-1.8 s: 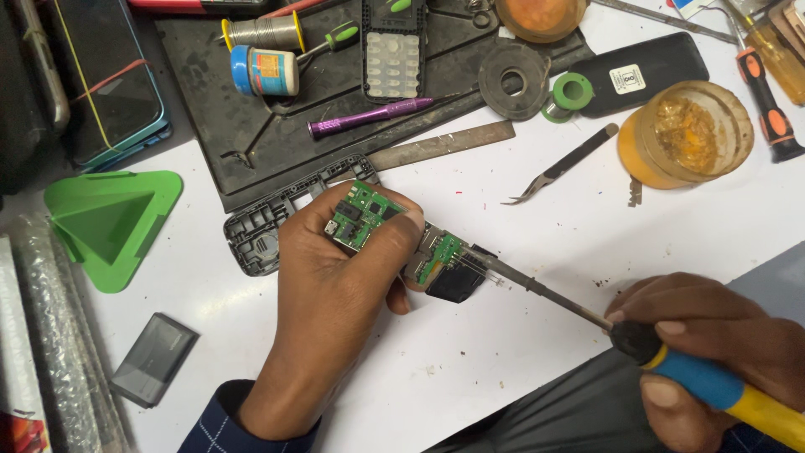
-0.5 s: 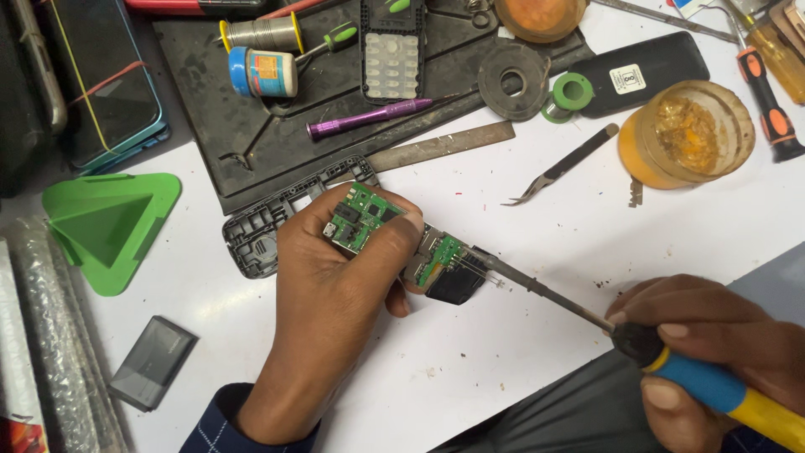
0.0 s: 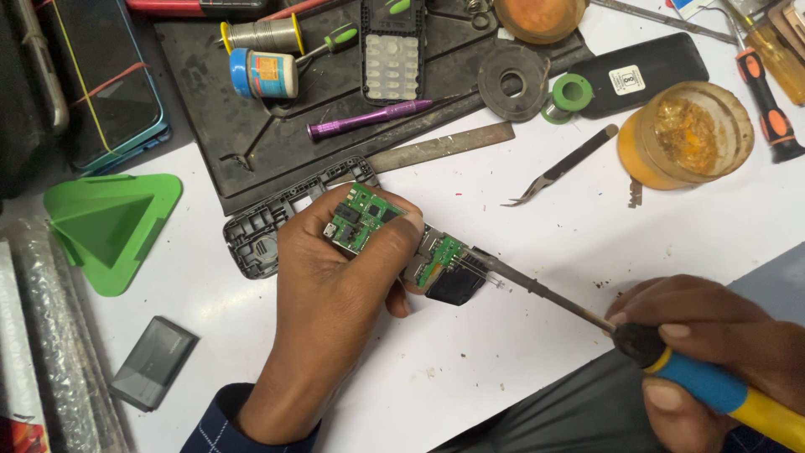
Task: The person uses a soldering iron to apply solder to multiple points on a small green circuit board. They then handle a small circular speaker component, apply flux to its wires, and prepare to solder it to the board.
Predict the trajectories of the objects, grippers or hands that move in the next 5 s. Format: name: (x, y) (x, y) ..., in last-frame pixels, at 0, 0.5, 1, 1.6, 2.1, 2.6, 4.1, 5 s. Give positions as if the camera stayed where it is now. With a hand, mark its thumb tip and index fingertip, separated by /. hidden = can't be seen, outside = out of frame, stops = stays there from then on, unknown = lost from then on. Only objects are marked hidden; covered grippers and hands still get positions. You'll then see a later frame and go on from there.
green phone circuit board: (405, 242) (406, 241) (407, 240) (453, 236) (460, 228) (466, 227) (446, 215) (439, 203)
blue and yellow soldering iron: (645, 349) (646, 345) (659, 334) (694, 325) (704, 327) (693, 338) (677, 351) (699, 337)
left hand: (413, 222)/(421, 226) (412, 221)/(421, 225) (410, 221)/(420, 223) (411, 216)/(430, 198) (455, 269)/(464, 217) (450, 285)/(472, 206) (436, 220)/(447, 220) (447, 228)/(450, 195)
right hand: (645, 351)/(678, 314) (658, 361)/(685, 320) (643, 317)/(640, 283) (696, 349)/(741, 299) (695, 349)/(747, 301) (663, 324)/(690, 312) (672, 318)/(646, 323) (687, 350)/(732, 293)

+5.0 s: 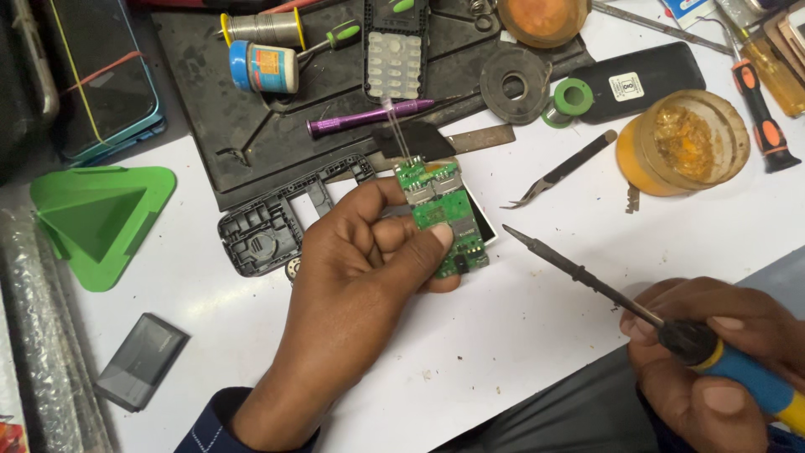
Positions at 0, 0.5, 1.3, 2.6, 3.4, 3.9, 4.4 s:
green phone circuit board: (436, 205) (439, 202) (384, 184) (436, 241) (556, 272) (514, 287) (427, 276)
blue and yellow soldering iron: (691, 342) (689, 342) (636, 290) (792, 259) outside outside hidden
left hand: (444, 230)/(448, 197) (420, 218)/(447, 191) (411, 223)/(410, 199) (394, 239)/(452, 226) (551, 287)/(550, 246) (520, 308)/(519, 261) (432, 305)/(433, 246)
right hand: (679, 355)/(723, 300) (669, 359)/(718, 298) (672, 315)/(668, 280) outside/(804, 258) outside outside outside

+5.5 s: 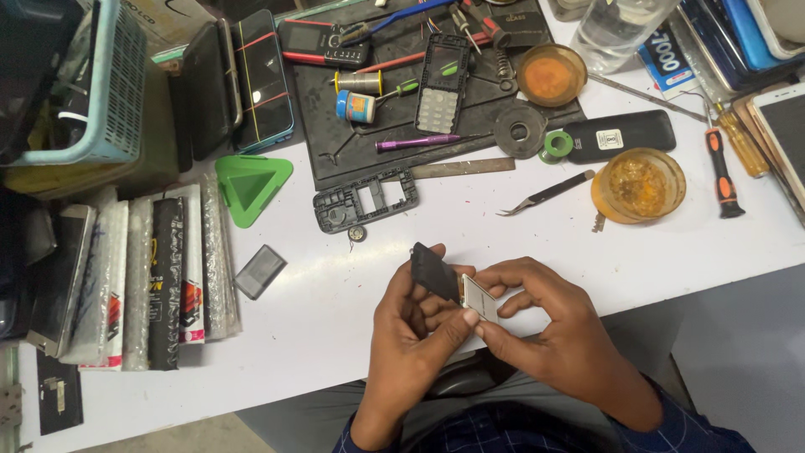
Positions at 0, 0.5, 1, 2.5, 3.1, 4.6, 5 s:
green phone circuit board: (455, 287) (464, 281) (470, 286) (467, 265) stops
small round speaker with wires: (356, 234) (356, 234) (356, 234) (464, 279) (467, 301) (478, 329) (478, 324)
left hand: (471, 312)/(442, 249) (465, 303)/(454, 275) (455, 302)/(445, 281) (466, 281)/(468, 268) (469, 304)/(469, 299) (470, 320)/(479, 325) (479, 325)/(482, 321)
right hand: (479, 328)/(479, 281) (495, 308)/(486, 292) (496, 324)/(492, 272) (470, 291)/(473, 284) (496, 308)/(495, 297) (512, 328)/(503, 324) (512, 328)/(513, 316)

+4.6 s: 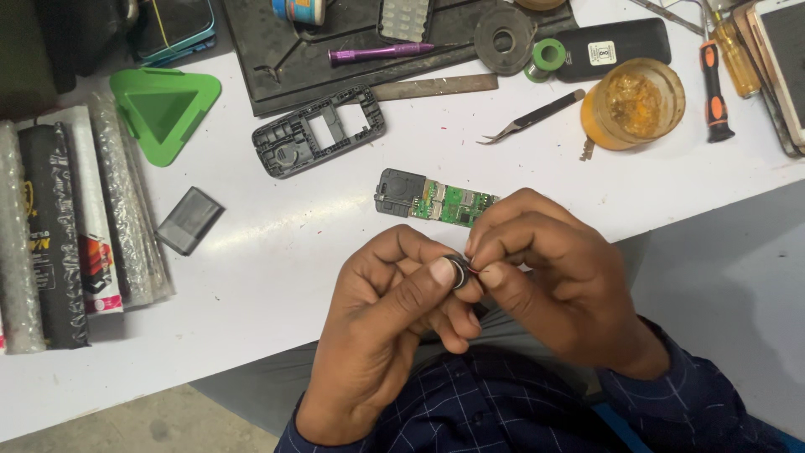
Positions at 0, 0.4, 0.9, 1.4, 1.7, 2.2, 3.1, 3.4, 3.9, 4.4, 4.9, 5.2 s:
small round speaker with wires: (454, 271) (453, 265) (442, 279) (445, 277) (450, 284) (452, 289) (437, 304) (439, 302) (448, 304) (458, 299) (462, 292) (456, 276)
left hand: (441, 262)/(451, 268) (450, 268)/(453, 264) (461, 277)/(462, 271) (464, 278)/(468, 262) (474, 282)/(471, 272) (476, 287)/(474, 289) (458, 305)/(462, 304) (464, 297)/(465, 296) (475, 299)/(469, 295) (482, 300)/(477, 285) (478, 296)/(478, 278) (472, 283)/(471, 263)
right hand: (487, 269)/(477, 265) (487, 268)/(488, 255) (474, 271)/(473, 255) (489, 276)/(498, 246) (484, 278)/(494, 252) (484, 284)/(496, 263) (536, 246)/(540, 226) (480, 284)/(486, 265) (489, 287)/(500, 264) (505, 283)/(510, 269) (498, 287)/(501, 274) (523, 248)/(523, 245)

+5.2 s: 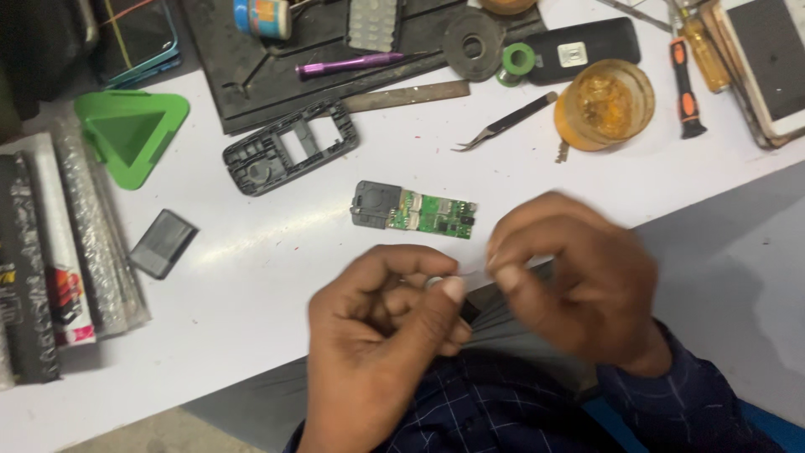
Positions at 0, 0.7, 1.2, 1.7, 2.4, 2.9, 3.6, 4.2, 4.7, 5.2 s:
green phone circuit board: (413, 210) (413, 210) (413, 210) (413, 210) (413, 210) (413, 210) (413, 210) (413, 210) (418, 232) (417, 234)
small round speaker with wires: (436, 284) (483, 218) (467, 221) (462, 226) (469, 224) (476, 230) (389, 232) (296, 233) (318, 254) (316, 257)
open jar of yellow flux: (604, 106) (596, 109) (476, 209) (471, 216) (472, 221) (466, 218) (520, 185) (610, 131) (593, 150) (593, 150)
left hand: (454, 290)/(453, 270) (488, 232)/(473, 207) (465, 236)/(449, 210) (463, 235)/(427, 210) (469, 236)/(431, 204) (474, 243)/(464, 212) (389, 246)/(375, 202) (304, 240)/(283, 223) (322, 259)/(303, 237) (325, 264)/(295, 243)
right hand: (502, 253)/(503, 250) (576, 146)/(657, 59) (458, 261)/(520, 162) (448, 270)/(506, 177) (445, 276)/(506, 185) (443, 278)/(504, 186) (500, 227)/(576, 133) (604, 181)/(675, 111) (471, 285)/(480, 202) (461, 275)/(468, 204)

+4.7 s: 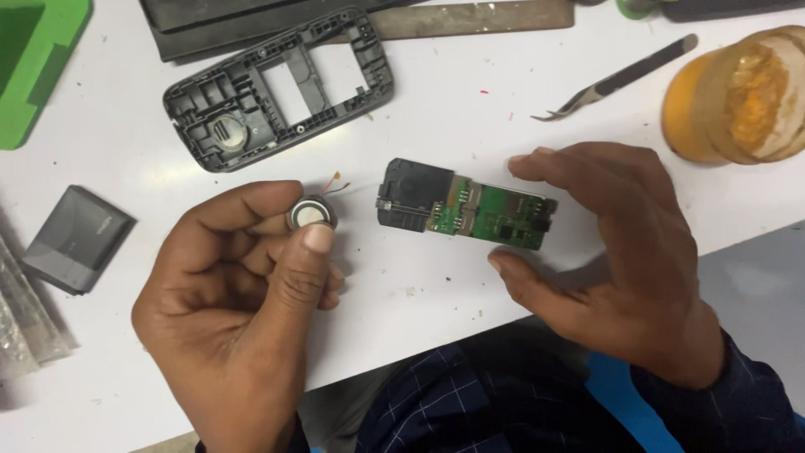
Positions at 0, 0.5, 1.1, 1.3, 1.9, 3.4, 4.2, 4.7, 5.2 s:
green phone circuit board: (465, 206) (460, 207) (462, 214) (462, 215) (466, 219) (482, 170) stops
small round speaker with wires: (311, 216) (308, 220) (301, 224) (303, 225) (311, 221) (311, 170) (308, 150) (312, 118) (350, 135)
left hand: (317, 226)/(289, 190) (321, 232)/(277, 197) (316, 237)/(275, 203) (314, 239)/(274, 204) (323, 234)/(282, 198) (323, 192)/(298, 151) (318, 161)/(300, 130) (326, 135)/(306, 96) (373, 159)/(360, 119)
right hand: (500, 260)/(541, 161) (491, 248)/(524, 163) (489, 252)/(516, 176) (492, 251)/(517, 175) (506, 249)/(532, 184) (677, 2)/outside outside unknown

